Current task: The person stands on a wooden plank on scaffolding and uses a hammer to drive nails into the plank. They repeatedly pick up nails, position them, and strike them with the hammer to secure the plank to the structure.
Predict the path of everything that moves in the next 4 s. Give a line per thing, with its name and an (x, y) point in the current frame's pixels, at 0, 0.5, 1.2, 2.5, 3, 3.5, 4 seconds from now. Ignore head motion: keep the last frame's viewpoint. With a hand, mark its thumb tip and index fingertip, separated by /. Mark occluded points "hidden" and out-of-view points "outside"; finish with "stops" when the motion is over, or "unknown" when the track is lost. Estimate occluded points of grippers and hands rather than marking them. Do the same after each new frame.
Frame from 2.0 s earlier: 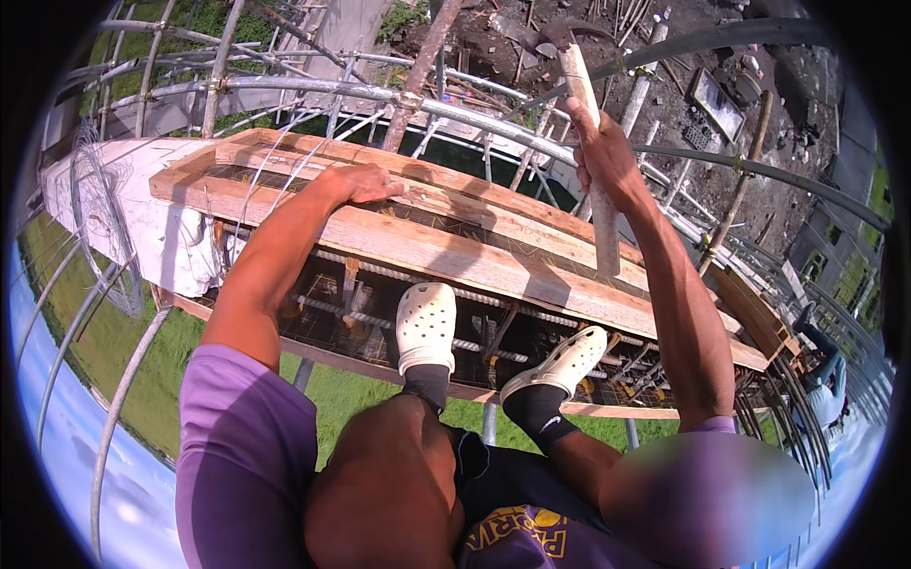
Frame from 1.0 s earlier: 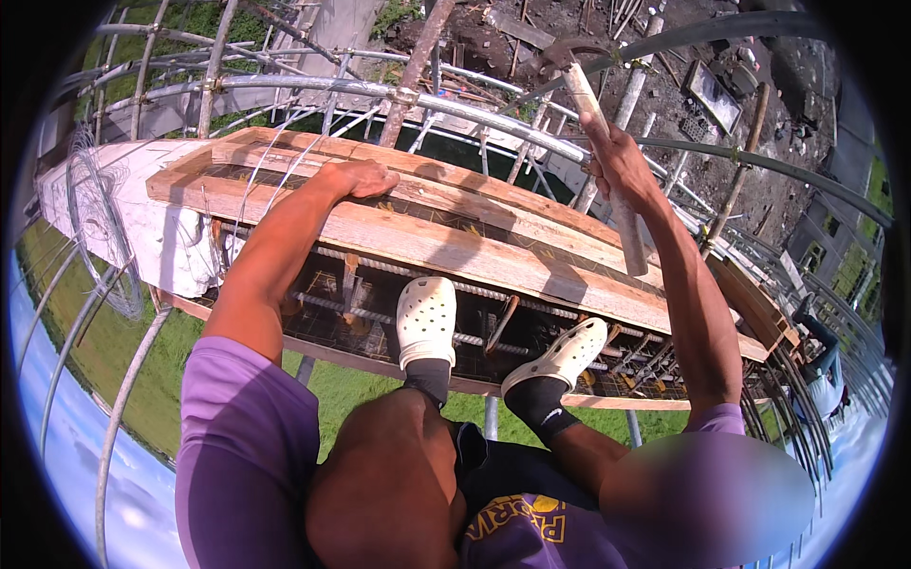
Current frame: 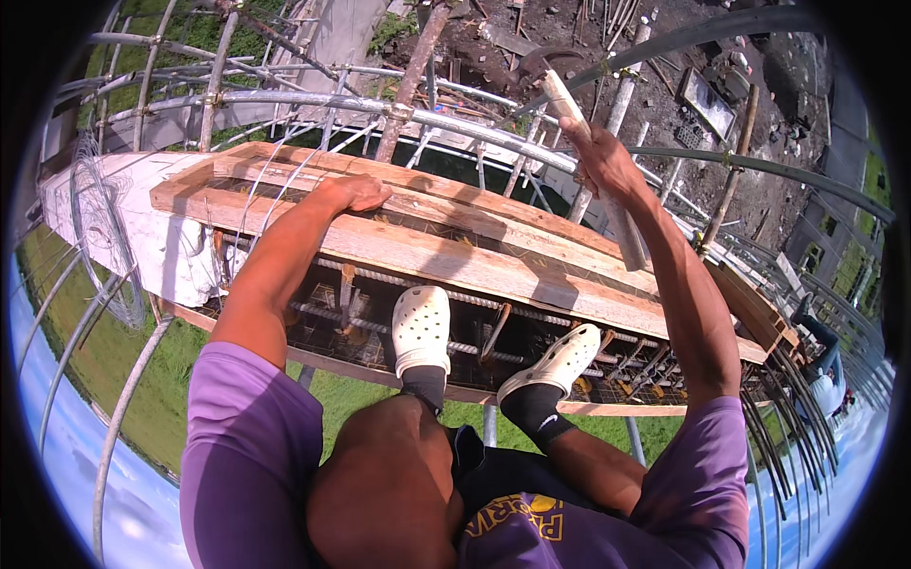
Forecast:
claw hammer with wooden handle: (591, 149) (601, 159) (721, 255) (638, 423) (616, 431) (621, 420) (645, 382)
rusty metal hook rod with loop handle: (393, 198) (391, 200) (427, 184) (501, 162) (384, 128) (482, 151) (383, 153)
left hand: (388, 192)/(373, 198) (388, 190)/(373, 199) (428, 173)/(409, 174) (493, 153)/(486, 143) (376, 125)/(383, 116) (447, 162)/(456, 151) (372, 157)/(374, 144)
right hand: (567, 123)/(579, 155) (580, 131)/(593, 166) (701, 230)/(708, 248) (642, 415)/(634, 403) (630, 416)/(630, 403) (644, 404)/(642, 391) (637, 373)/(630, 375)

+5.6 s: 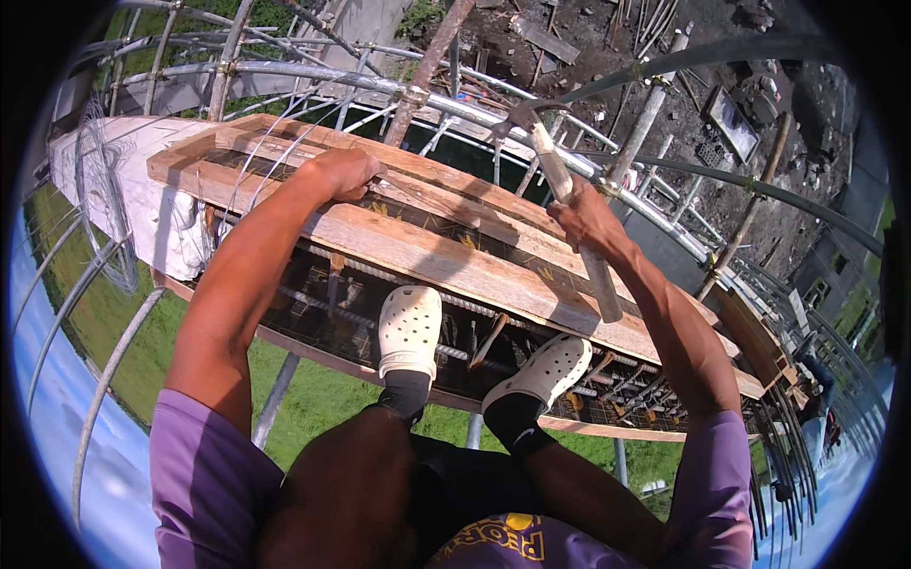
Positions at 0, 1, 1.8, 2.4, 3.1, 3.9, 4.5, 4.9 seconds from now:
claw hammer with wooden handle: (572, 203) (720, 267) (617, 449) (600, 463) (602, 461) (611, 451) (607, 446) (635, 420)
rusty metal hook rod with loop handle: (382, 179) (467, 139) (499, 127) (482, 118) (381, 119) (408, 154) (377, 122) (401, 153)
left hand: (356, 190)/(367, 182) (440, 135)/(444, 128) (495, 111)/(484, 107) (479, 114)/(493, 108) (374, 129)/(361, 121) (386, 173)/(382, 153) (366, 131)/(358, 118) (391, 178)/(370, 151)
right hand: (553, 224)/(563, 215) (698, 272)/(700, 257) (639, 432)/(653, 417) (633, 445)/(651, 429) (636, 444)/(661, 428) (639, 437)/(671, 420) (637, 432)/(659, 415) (622, 418)/(624, 413)

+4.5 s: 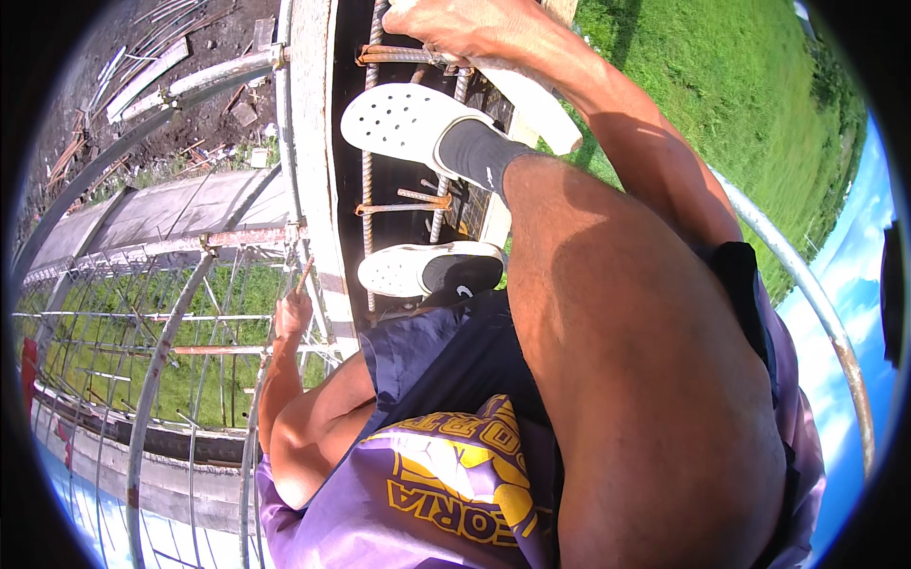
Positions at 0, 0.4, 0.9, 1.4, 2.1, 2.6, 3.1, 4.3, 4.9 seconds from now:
claw hammer with wooden handle: (477, 46) outside (250, 104) (264, 167) (265, 180) (272, 182) (295, 172) (285, 170) (281, 181)
rusty metal hook rod with loop handle: (299, 289) (303, 281) (313, 279) (317, 282) (318, 276) (312, 277) (306, 268) (281, 252) (288, 242)
left hand: (304, 296)/(301, 300) (316, 287)/(310, 297) (312, 285)/(317, 286) (318, 289)/(324, 291) (319, 282)/(324, 278) (319, 277)/(328, 297) (314, 277)/(323, 288) (285, 269)/(282, 262) (293, 257)/(289, 252)
right hand: (400, 18)/outside (417, 31)/(420, 16) (269, 126)/(254, 104) (277, 189)/(273, 166) (276, 189)/(274, 176) (287, 192)/(283, 179) (309, 182)/(304, 168) (292, 188)/(295, 179) (294, 196)/(293, 185)

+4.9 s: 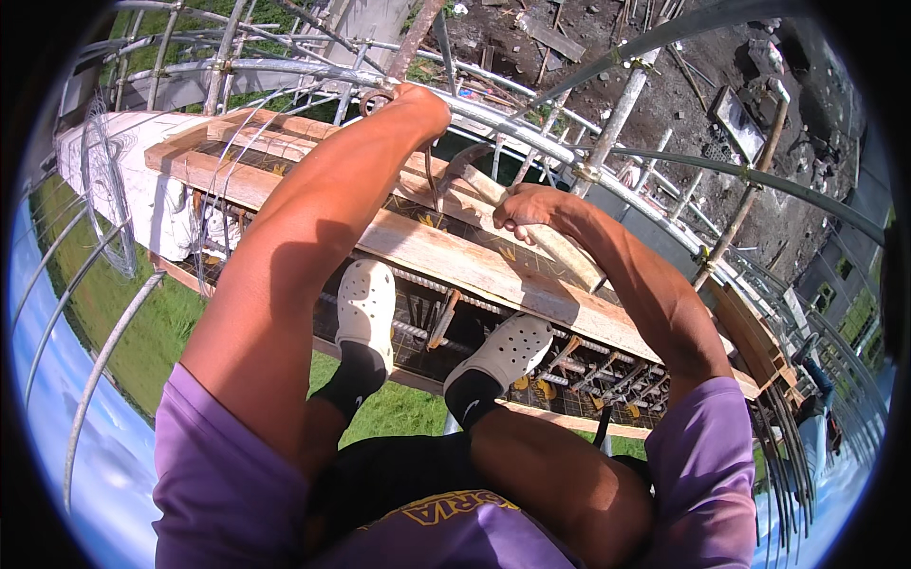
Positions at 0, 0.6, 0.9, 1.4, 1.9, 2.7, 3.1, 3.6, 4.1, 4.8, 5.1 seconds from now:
claw hammer with wooden handle: (518, 216) (526, 156) (517, 134) (603, 144) (600, 148) (781, 170) (696, 137) (709, 128) (740, 198) (670, 349) (631, 360)
rusty metal hook rod with loop handle: (427, 148) (437, 146) (440, 142) (460, 149) (466, 139) (478, 142) (485, 139) (492, 135) (490, 144) (403, 125) (389, 118)
left hand: (406, 150)/(410, 137) (455, 141)/(436, 142) (473, 92)/(452, 135) (471, 86)/(469, 130) (478, 82)/(476, 122) (502, 96)/(491, 121) (509, 94)/(502, 124) (509, 92)/(507, 128) (519, 84)/(513, 126) (372, 54)/(392, 100) (353, 60)/(379, 101)
right hand: (495, 220)/(506, 226) (494, 124)/(500, 132) (479, 115)/(495, 117) (551, 164)/(586, 132) (587, 167)/(603, 133) (752, 121)/(754, 118) (661, 131)/(679, 114) (666, 128)/(675, 116) (709, 175)/(717, 171) (665, 293)/(670, 290) (647, 321)/(648, 318)

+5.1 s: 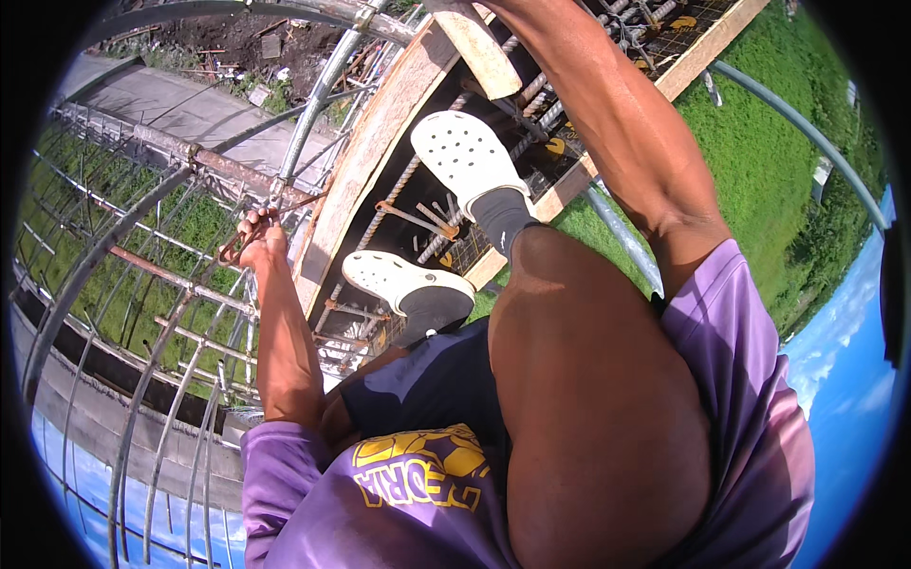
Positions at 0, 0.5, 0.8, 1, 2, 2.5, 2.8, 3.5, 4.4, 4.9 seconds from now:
claw hammer with wooden handle: (463, 28) (474, 62) (496, 57) (496, 55) (421, 25) (403, 23) (410, 22) (388, 57) (401, 61) (379, 79)
rusty metal hook rod with loop handle: (266, 220) (271, 141) (261, 199) (261, 217) (285, 177) (308, 133) (305, 170) (309, 184) (274, 247) (275, 228)
left hand: (222, 249)/(248, 233) (223, 135)/(254, 135) (211, 207)/(235, 192) (211, 234)/(240, 216) (260, 169)/(257, 170) (293, 128)/(293, 123) (293, 169)/(287, 163) (300, 173)/(296, 170) (263, 259)/(266, 255) (277, 230)/(280, 261)
right hand: (364, 29)/(380, 17) (401, 10)/(418, 6) (417, 7)/(432, 6) (417, 6)/(432, 7) (401, 41)/(411, 24) (377, 40)/(390, 24) (381, 37)/(389, 21) (365, 76)/(368, 53) (381, 80)/(383, 60) (370, 104)/(375, 81)

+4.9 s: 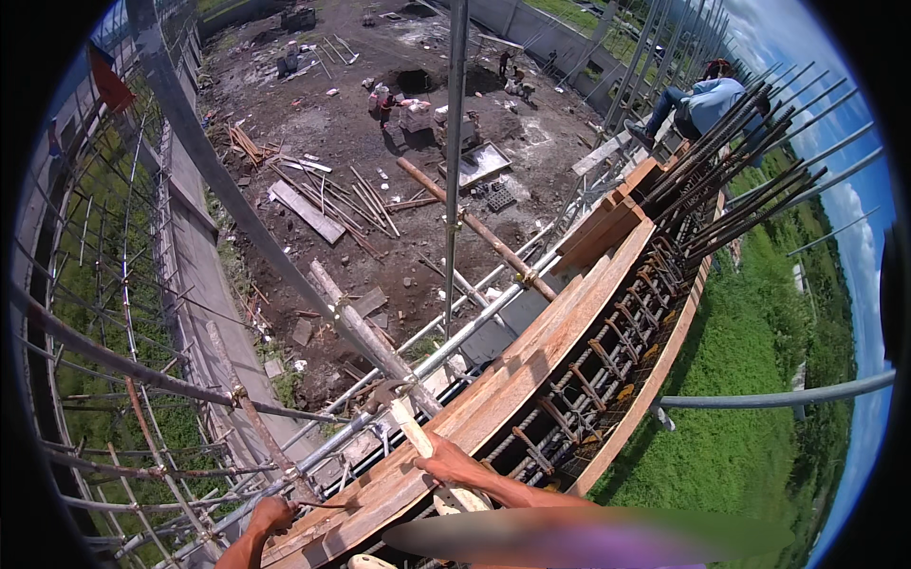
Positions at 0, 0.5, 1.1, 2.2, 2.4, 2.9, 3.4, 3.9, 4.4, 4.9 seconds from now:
claw hammer with wooden handle: (424, 448) (416, 465) (394, 453) (506, 410) (509, 405) (508, 428) (494, 376) (487, 397) (478, 420) (469, 446)
rusty metal hook rod with loop handle: (296, 504) (285, 522) (375, 452) hidden hidden hidden hidden hidden hidden hidden
left hand: (298, 507)/(289, 528) (278, 518)/(284, 529) (389, 506)/(364, 474) unknown
right hand: (416, 463)/(420, 448) (402, 473)/(402, 455) (372, 445)/(375, 439) (484, 407)/(488, 404) (485, 407)/(491, 404) (487, 418)/(495, 413) (488, 418)/(493, 409) (444, 400)/(449, 390) (446, 401)/(451, 390) (443, 437)/(458, 426)

